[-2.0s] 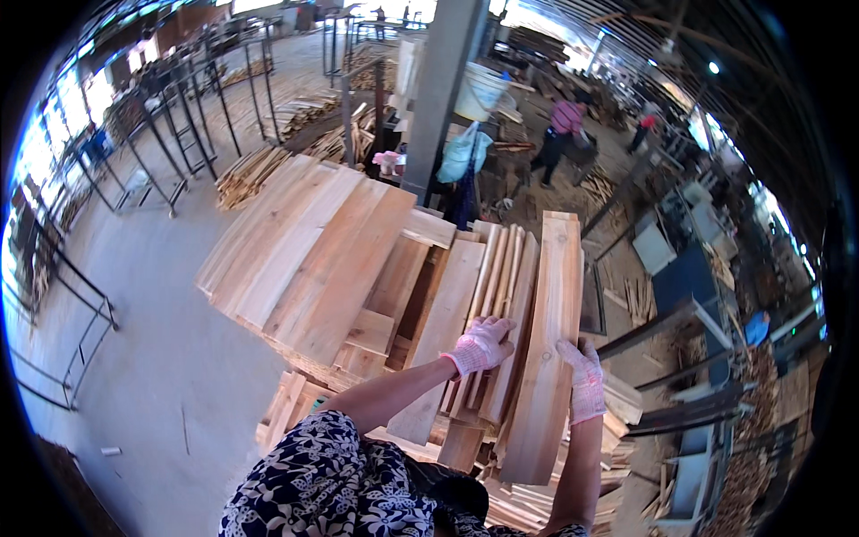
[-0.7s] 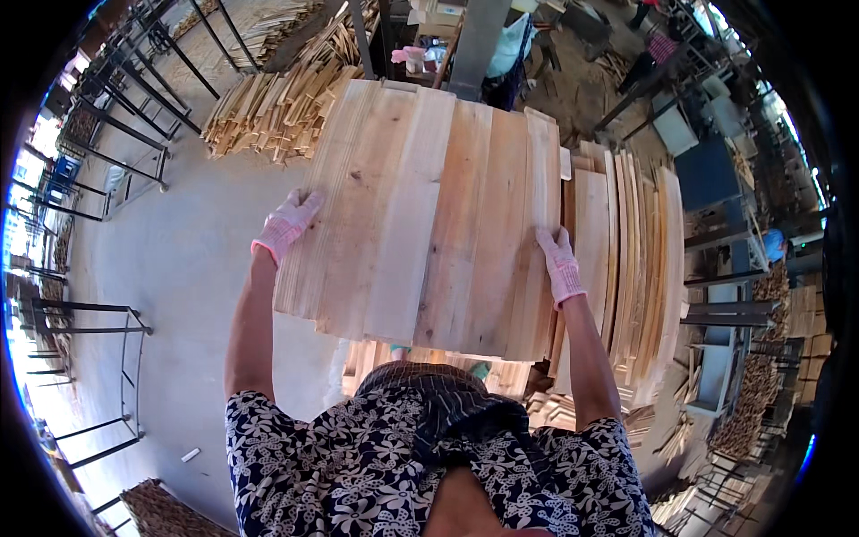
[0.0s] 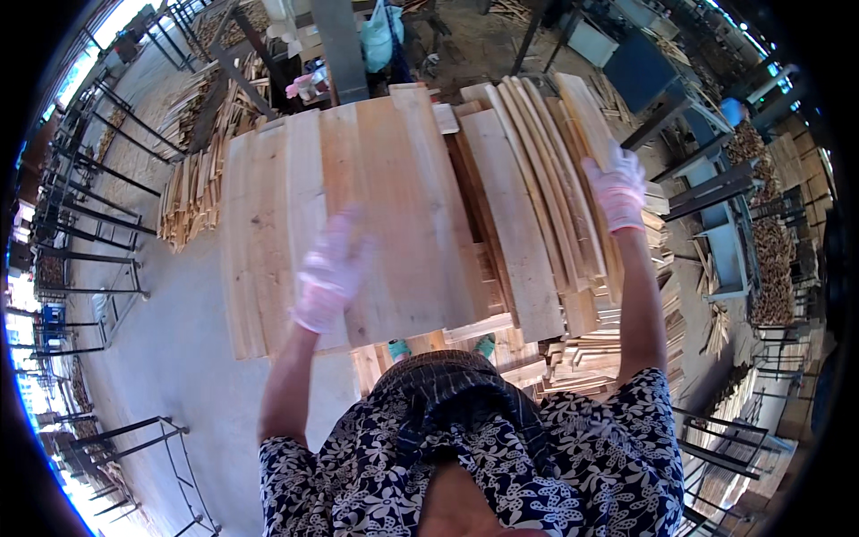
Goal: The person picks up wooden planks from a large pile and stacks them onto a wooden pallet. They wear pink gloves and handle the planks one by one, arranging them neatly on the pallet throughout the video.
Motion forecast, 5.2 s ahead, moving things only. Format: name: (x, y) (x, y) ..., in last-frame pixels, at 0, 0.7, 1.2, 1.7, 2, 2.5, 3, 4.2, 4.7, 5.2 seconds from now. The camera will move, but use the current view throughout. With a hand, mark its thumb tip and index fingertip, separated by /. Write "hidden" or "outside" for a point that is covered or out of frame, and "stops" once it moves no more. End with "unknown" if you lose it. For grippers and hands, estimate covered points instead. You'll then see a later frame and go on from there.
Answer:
bunch of pale wooden planks: (553, 181) (538, 185) (557, 168) (556, 163) (504, 177) (291, 260) (288, 261) (364, 361) (357, 379) (347, 381)
bunch of orange-edged wooden planks: (597, 168) (607, 187) (599, 174) (602, 175) (606, 180) (423, 196) (420, 188) (336, 174) (320, 105) (295, 111)
left hand: (365, 239)/(352, 210) (568, 203)/(538, 173) (576, 188)/(565, 170) (570, 175)/(552, 142) (500, 154)/(484, 119) (290, 262)/(264, 248) (293, 234)/(254, 219) (367, 353)/(361, 348) (380, 371)/(384, 361) (366, 361)/(380, 359)
right hand: (585, 162)/(610, 143) (617, 215)/(626, 189) (597, 236)/(623, 198) (604, 239)/(628, 194) (617, 231)/(631, 196) (453, 261)/(463, 203) (400, 206)/(412, 160) (348, 195)/(322, 146) (320, 117)/(312, 96) (312, 129)/(289, 95)

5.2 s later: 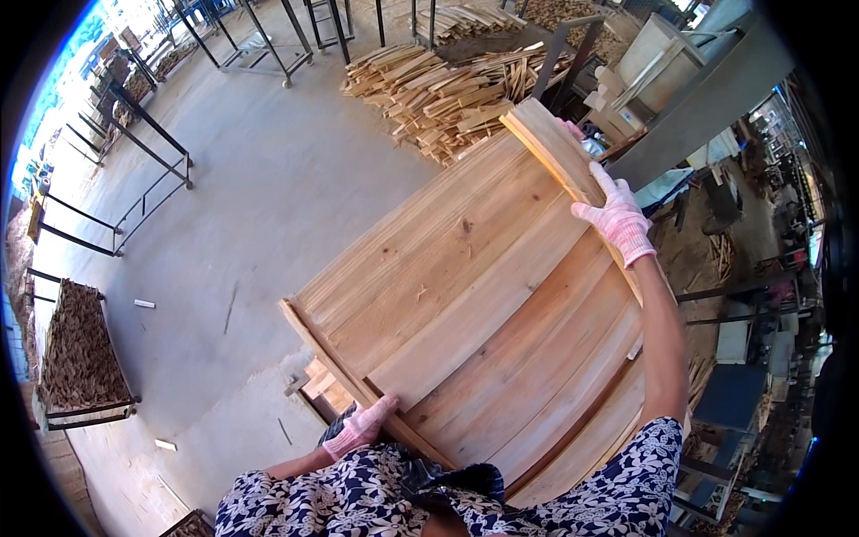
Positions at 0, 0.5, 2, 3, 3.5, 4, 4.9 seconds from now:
bunch of pale wooden planks: (365, 396) (374, 385) (401, 356) (374, 372) (405, 352) (418, 346) (357, 376)
bunch of orange-edged wooden planks: (580, 181) (562, 194) (582, 203) stops
left hand: (391, 396)/(396, 400) (404, 405)/(402, 385) (413, 332)/(382, 328) (381, 361)/(356, 355) (407, 348)/(389, 331) (433, 345)/(383, 337) (356, 366)/(355, 341)
right hand: (575, 213)/(592, 165) (559, 225)/(571, 176) (570, 349)/(602, 339) (581, 350)/(609, 339) (583, 351)/(613, 339) (583, 348)/(616, 337) (484, 448)/(509, 390)

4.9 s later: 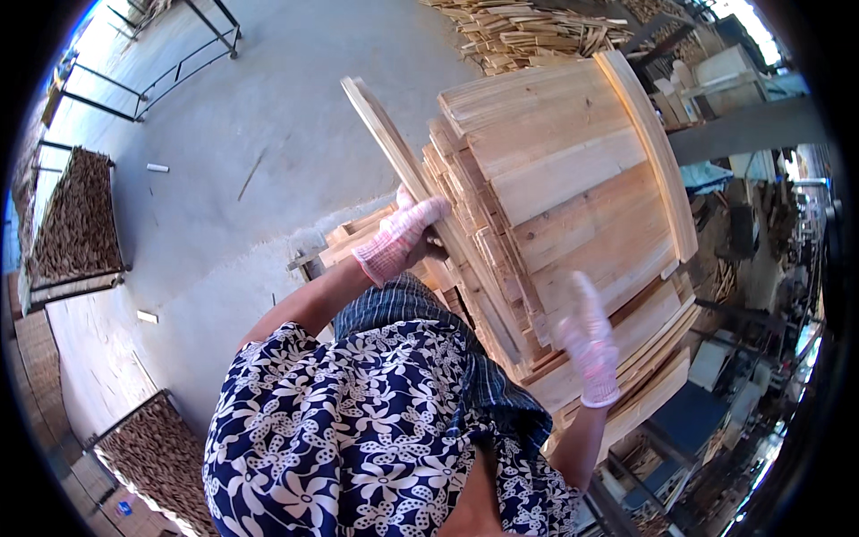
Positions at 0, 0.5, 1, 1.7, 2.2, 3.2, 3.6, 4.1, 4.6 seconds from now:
bunch of pale wooden planks: (432, 222) (543, 199) (539, 212) (552, 237) stops
bunch of brownish wooden planks: hidden hidden hidden (637, 381) (633, 379) (589, 132) (584, 133) (581, 126) (615, 139)
tan grained wooden plank: hidden hidden hidden (622, 426) (632, 442) (664, 381) (625, 244) (609, 189) (606, 172)
left hand: (451, 201)/(434, 189) (532, 248)/(523, 221) (515, 234)/(568, 204) (600, 408)/(627, 374) (611, 401)/(647, 383) (605, 139)/(609, 96) (594, 172)/(602, 110) (582, 167)/(596, 98) (613, 184)/(631, 125)
right hand: (551, 326)/(581, 275) (568, 332)/(591, 287) (560, 327)/(578, 289) (585, 420)/(619, 431) (600, 446)/(624, 451) (635, 388)/(658, 384) (609, 230)/(643, 238) (597, 205)/(619, 195) (592, 417)/(617, 431)

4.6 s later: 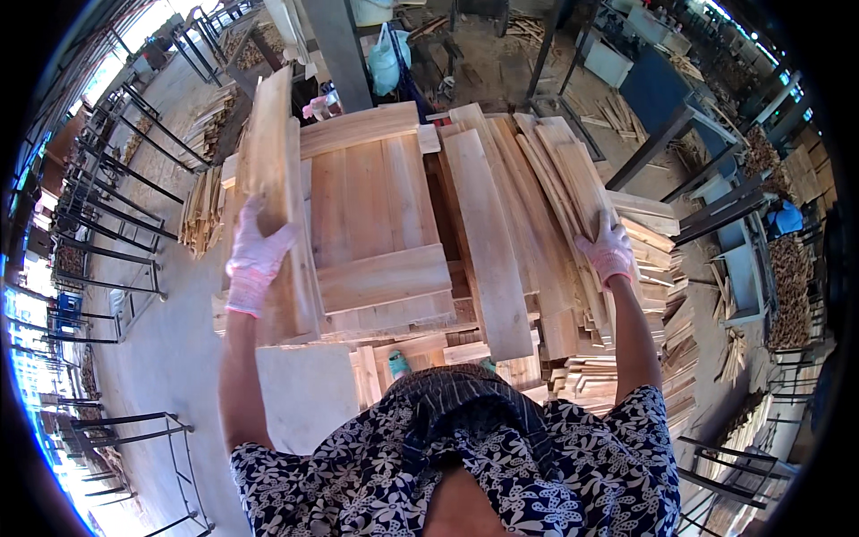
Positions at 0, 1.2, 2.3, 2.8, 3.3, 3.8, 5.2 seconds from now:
bunch of brownish wooden planks: (268, 208) (260, 237) stops
whitish wooden plank: (487, 242) (439, 210) (364, 207) (355, 216) stops
honey-coloured wooden plank: (588, 222) (549, 232) (404, 206) stops
wooden plank with dark knot: hidden hidden hidden (488, 232) (488, 232) (482, 235) (349, 239)
left hand: (292, 228)/(255, 195) (468, 201)/(435, 162) (383, 194)/(362, 173) (367, 201)/(344, 180) (482, 246)/(471, 212) (505, 237)/(467, 216) (379, 233)/(341, 204)
right hand: (576, 244)/(606, 211) (560, 220)/(560, 206) (399, 188)/(423, 150) (475, 229)/(507, 194) (541, 195)/(544, 177) (509, 240)/(518, 228) (581, 203)/(599, 172)

